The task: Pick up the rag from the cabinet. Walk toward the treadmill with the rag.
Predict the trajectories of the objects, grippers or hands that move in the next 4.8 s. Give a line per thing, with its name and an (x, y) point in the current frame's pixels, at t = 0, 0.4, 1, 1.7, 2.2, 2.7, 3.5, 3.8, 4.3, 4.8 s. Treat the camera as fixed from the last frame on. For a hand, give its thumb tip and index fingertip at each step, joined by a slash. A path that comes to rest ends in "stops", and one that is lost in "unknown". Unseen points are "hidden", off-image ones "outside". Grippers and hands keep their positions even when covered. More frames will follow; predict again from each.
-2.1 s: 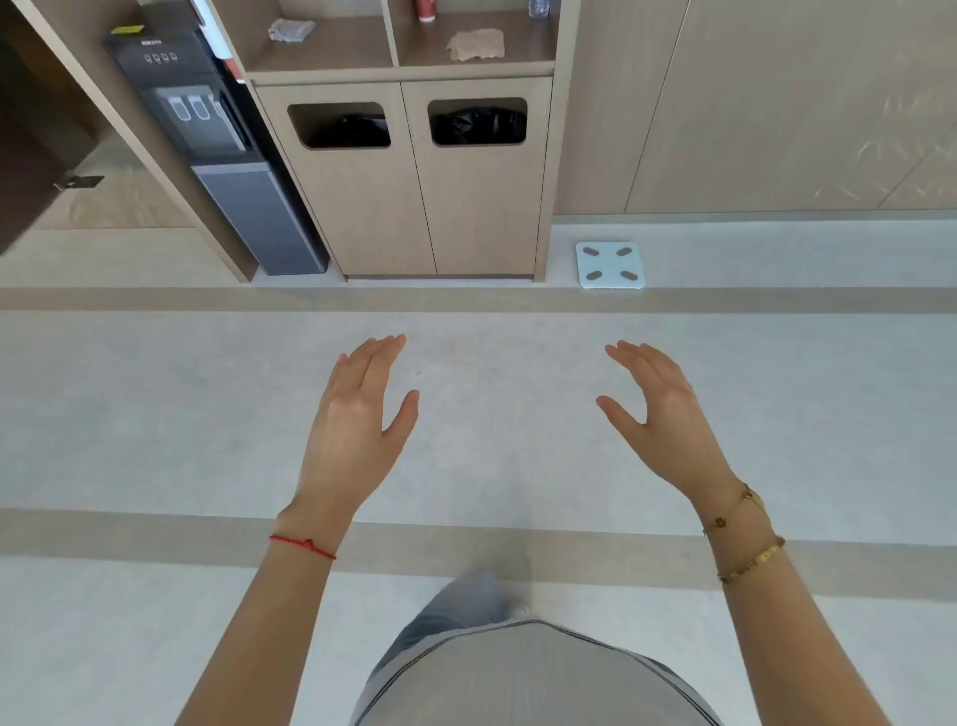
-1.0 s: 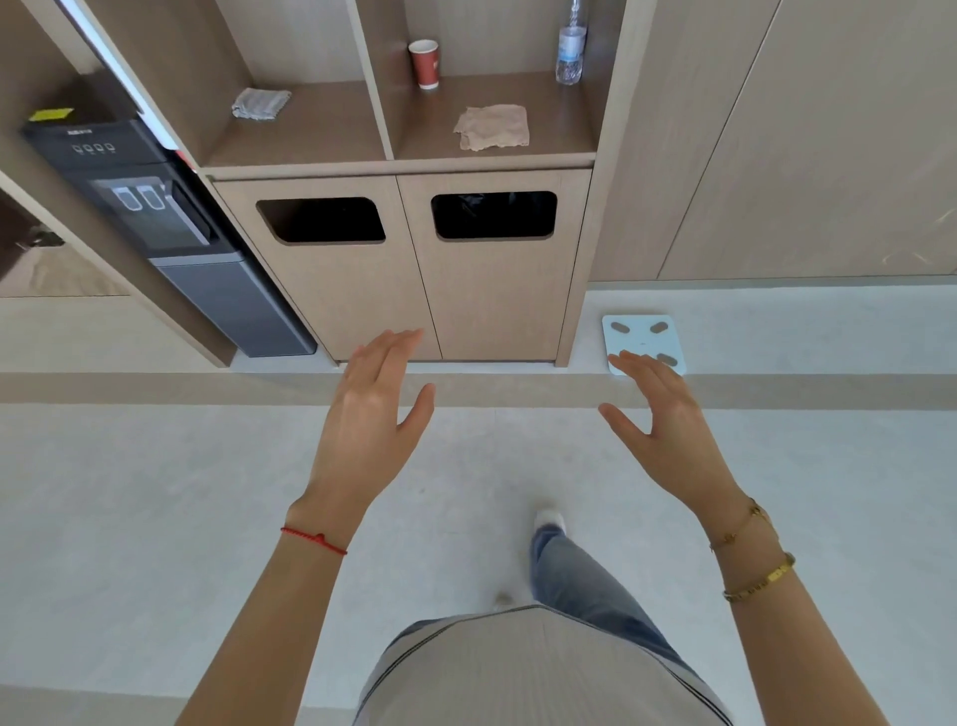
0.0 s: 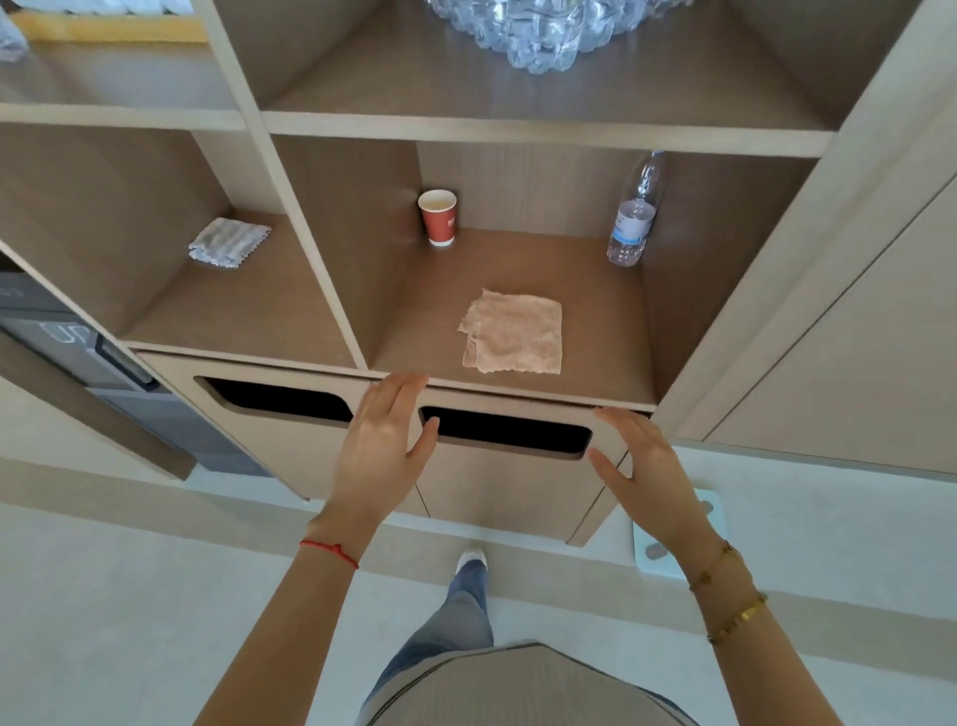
beige rag: (513, 332) (513, 332) (505, 329) (569, 362) (605, 470) outside hidden hidden hidden hidden
left hand: (428, 421)/(422, 380) (440, 338)/(437, 311) (443, 351)/(442, 325) (478, 366)/(482, 339) (502, 419)/(521, 404) (541, 583)/(571, 577) unknown
right hand: (591, 453)/(597, 415) (535, 324)/(565, 312) (522, 337)/(539, 330) (583, 359)/(609, 342) (626, 478)/(661, 469) outside unknown

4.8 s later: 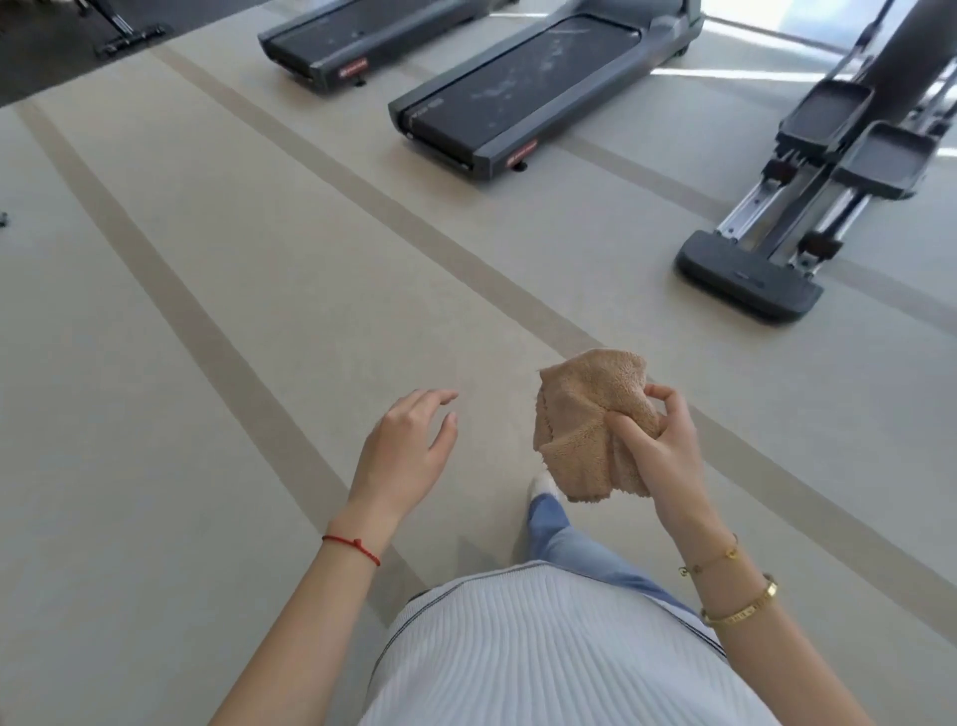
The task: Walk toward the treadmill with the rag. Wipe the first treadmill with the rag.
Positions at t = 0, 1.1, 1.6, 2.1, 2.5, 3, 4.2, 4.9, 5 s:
beige rag: (592, 424) (554, 24) outside outside outside outside (478, 106) (464, 102) (461, 102)
left hand: (448, 415)/(453, 396) (480, 21)/(481, 20) outside outside outside outside (467, 116)/(461, 114) (459, 119)/(449, 115) (456, 119)/(447, 116)
right hand: (611, 412)/(633, 389) (562, 19)/(571, 0) outside outside outside outside (484, 97)/(479, 86) (465, 104)/(457, 102) (461, 104)/(453, 102)

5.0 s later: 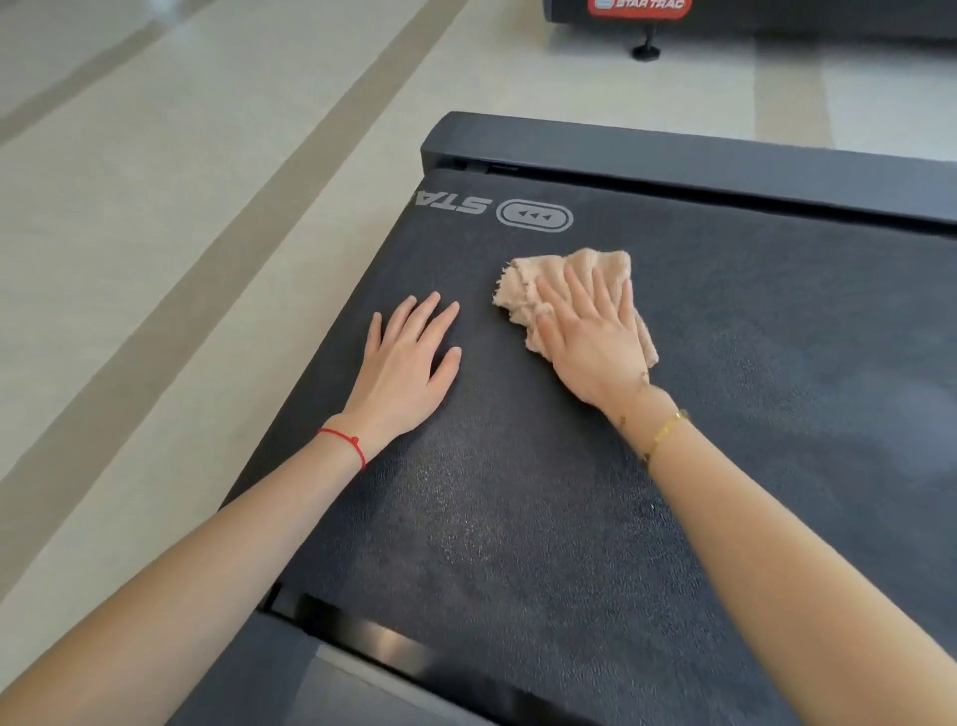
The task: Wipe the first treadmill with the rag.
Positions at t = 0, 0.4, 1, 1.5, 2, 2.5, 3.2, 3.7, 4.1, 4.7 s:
beige rag: (573, 304) (556, 264) (473, 204) (503, 200) (548, 286) (478, 489) (604, 417) (533, 446) (425, 532) (329, 517)
left hand: (452, 345)/(451, 301) (445, 340)/(439, 294) (424, 340)/(414, 296) (423, 341)/(415, 298) (402, 376)/(406, 330) (379, 421)/(392, 374) (383, 421)/(394, 376) (380, 424)/(392, 377) (305, 521)/(303, 463) (260, 548)/(242, 497)
right hand: (550, 312)/(548, 276) (549, 266)/(546, 231) (459, 206)/(454, 187) (491, 206)/(491, 178) (537, 295)/(526, 263) (494, 522)/(467, 464) (586, 429)/(579, 382) (529, 468)/(514, 412) (415, 582)/(388, 524) (336, 553)/(307, 506)

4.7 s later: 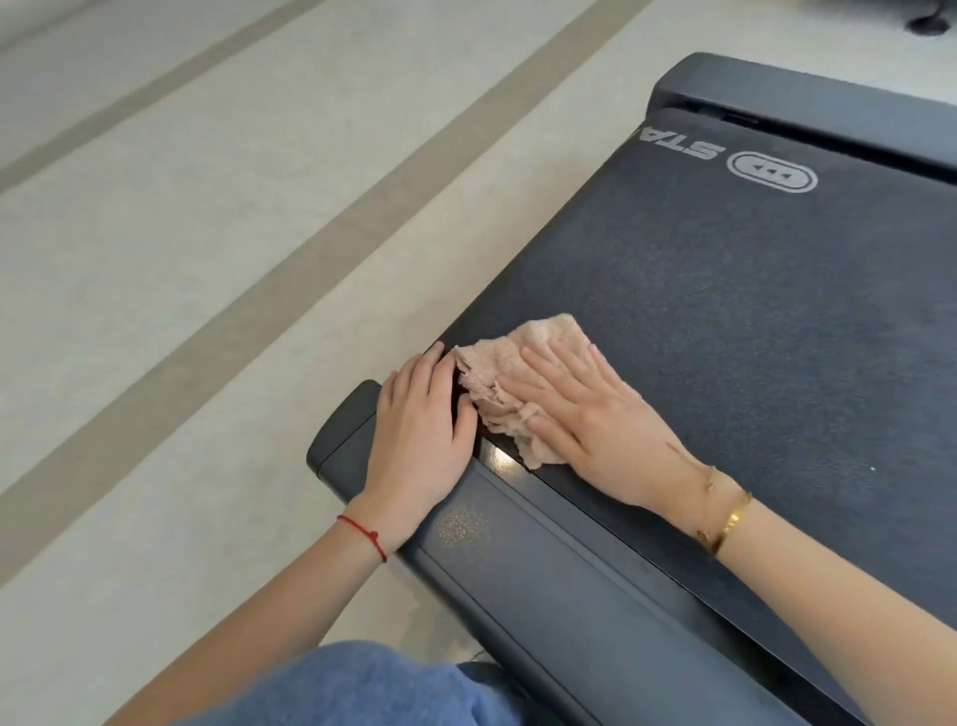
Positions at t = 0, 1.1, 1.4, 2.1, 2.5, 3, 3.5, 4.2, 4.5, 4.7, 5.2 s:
beige rag: (531, 386) (733, 389) (870, 261) (826, 179) (887, 271) outside (887, 242) (914, 415) (915, 389) (847, 467) (829, 466)
left hand: (460, 396)/(450, 353) (680, 302)/(688, 266) (703, 288)/(711, 248) (705, 290)/(713, 247) (707, 292)/(715, 249) (765, 305)/(774, 259) (767, 305)/(779, 260) (752, 323)/(765, 281) (736, 344)/(753, 301) (726, 361)/(747, 313) (723, 368)/(743, 321)
right hand: (534, 416)/(510, 373) (728, 411)/(709, 361) (842, 265)/(850, 232) (807, 183)/(813, 154) (871, 279)/(868, 243) (948, 277)/outside (877, 254)/(869, 216) (903, 441)/(894, 383) (893, 400)/(891, 355) (834, 503)/(818, 444) (806, 494)/(803, 434)

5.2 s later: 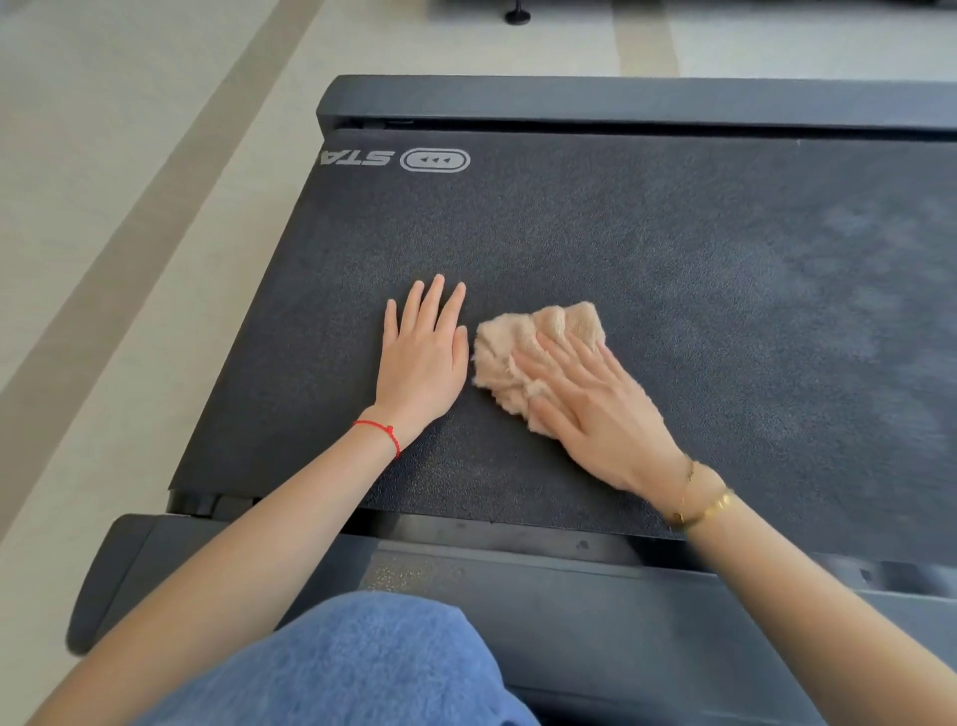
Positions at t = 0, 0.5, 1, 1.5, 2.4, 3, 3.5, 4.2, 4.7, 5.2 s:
beige rag: (544, 367) (551, 376) (586, 379) (597, 409) (661, 185) (688, 178) (702, 222) (694, 262) (665, 292) (688, 295)
left hand: (457, 328)/(455, 284) (457, 328)/(455, 283) (459, 327)/(455, 282) (542, 303)/(538, 261) (592, 268)/(582, 226) (590, 266)/(582, 226) (592, 265)/(586, 225) (591, 267)/(584, 227) (569, 283)/(567, 243) (567, 285)/(567, 245)
right hand: (539, 395)/(522, 352) (544, 400)/(533, 353) (579, 401)/(572, 347) (598, 433)/(579, 379) (647, 187)/(640, 161) (679, 182)/(666, 161) (695, 230)/(684, 197) (694, 283)/(670, 272) (654, 313)/(648, 260) (680, 308)/(675, 260)

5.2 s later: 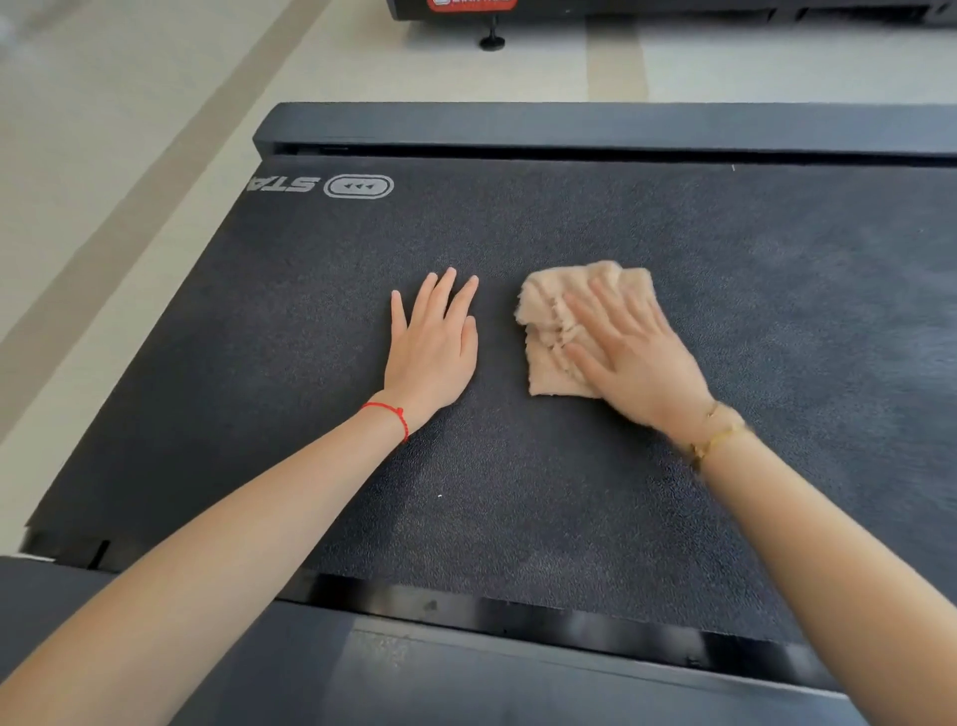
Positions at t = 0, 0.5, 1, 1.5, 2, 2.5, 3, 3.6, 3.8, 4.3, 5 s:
beige rag: (588, 328) (589, 406) (683, 373) (702, 443) (612, 431) (599, 401) (620, 424) (696, 394) (753, 313) (778, 318) (716, 205)
left hand: (464, 316)/(468, 274) (467, 325)/(468, 282) (466, 356)/(465, 309) (471, 377)/(470, 327) (471, 376)/(470, 327) (471, 374)/(470, 325) (525, 350)/(530, 302) (603, 311)/(601, 267) (608, 306)/(602, 263) (619, 310)/(608, 267) (633, 304)/(621, 260)
right hand: (576, 342)/(577, 291) (587, 435)/(575, 379) (669, 391)/(669, 339) (692, 481)/(675, 410) (588, 455)/(591, 385) (573, 421)/(582, 357) (612, 446)/(617, 377) (666, 403)/(668, 342) (727, 316)/(735, 272) (751, 335)/(741, 286) (689, 207)/(683, 179)

